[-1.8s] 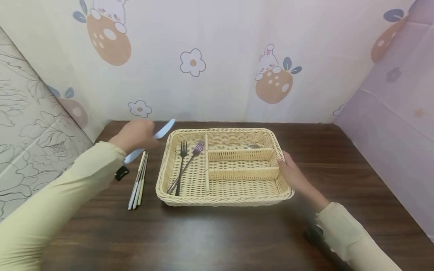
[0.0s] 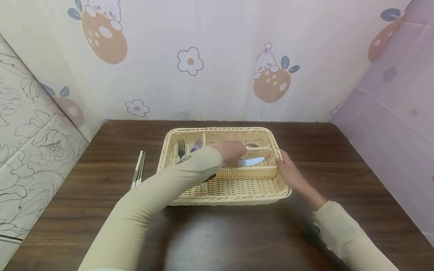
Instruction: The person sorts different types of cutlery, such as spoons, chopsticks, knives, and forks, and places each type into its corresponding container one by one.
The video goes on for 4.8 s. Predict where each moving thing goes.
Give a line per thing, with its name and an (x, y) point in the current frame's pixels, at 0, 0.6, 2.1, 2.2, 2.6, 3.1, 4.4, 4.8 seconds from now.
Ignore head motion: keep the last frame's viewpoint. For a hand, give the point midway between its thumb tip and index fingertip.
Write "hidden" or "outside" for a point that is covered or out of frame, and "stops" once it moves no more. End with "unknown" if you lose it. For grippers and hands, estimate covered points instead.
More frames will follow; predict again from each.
cream-handled metal chopstick: (137, 171) (137, 171) (137, 171) (137, 171) (137, 171) (134, 169) (126, 166) (141, 157)

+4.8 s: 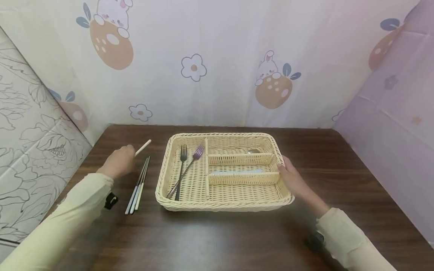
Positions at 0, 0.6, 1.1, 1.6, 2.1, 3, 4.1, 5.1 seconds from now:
cream-handled metal chopstick: (146, 160) (175, 143) (206, 149) (238, 166) (258, 182) hidden hidden (242, 193)

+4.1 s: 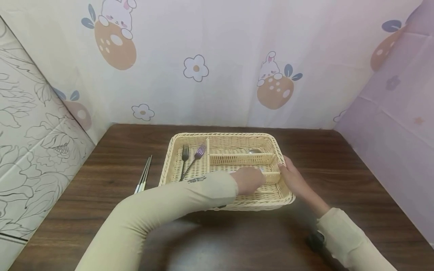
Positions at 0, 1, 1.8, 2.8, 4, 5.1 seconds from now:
white-handled metal chopstick: (139, 184) (139, 184) (139, 184) (131, 175) (223, 164) (245, 194)
left hand: (264, 188) (155, 146) (139, 181) (136, 175) (219, 168) (254, 191)

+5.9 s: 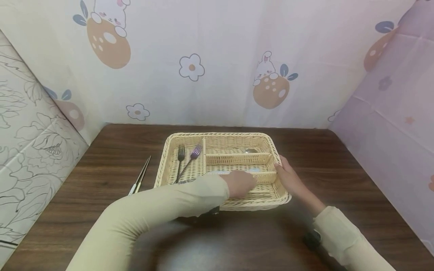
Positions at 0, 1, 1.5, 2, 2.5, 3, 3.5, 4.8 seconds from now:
white-handled metal chopstick: (136, 183) (136, 183) (136, 183) (133, 182) (130, 165) (149, 149) (203, 157) (241, 194)
left hand: (251, 191) (168, 155) (141, 176) (140, 177) (137, 167) (151, 152) (204, 162) (252, 191)

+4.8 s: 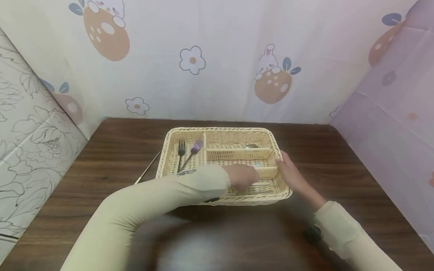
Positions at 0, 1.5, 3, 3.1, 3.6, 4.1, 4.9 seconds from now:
cream-handled metal chopstick: (147, 169) (147, 169) (140, 179) (141, 178) (141, 177) (144, 153) (229, 159)
left hand: (253, 186) (236, 178) (144, 176) (144, 175) (146, 175) (146, 155) (224, 165)

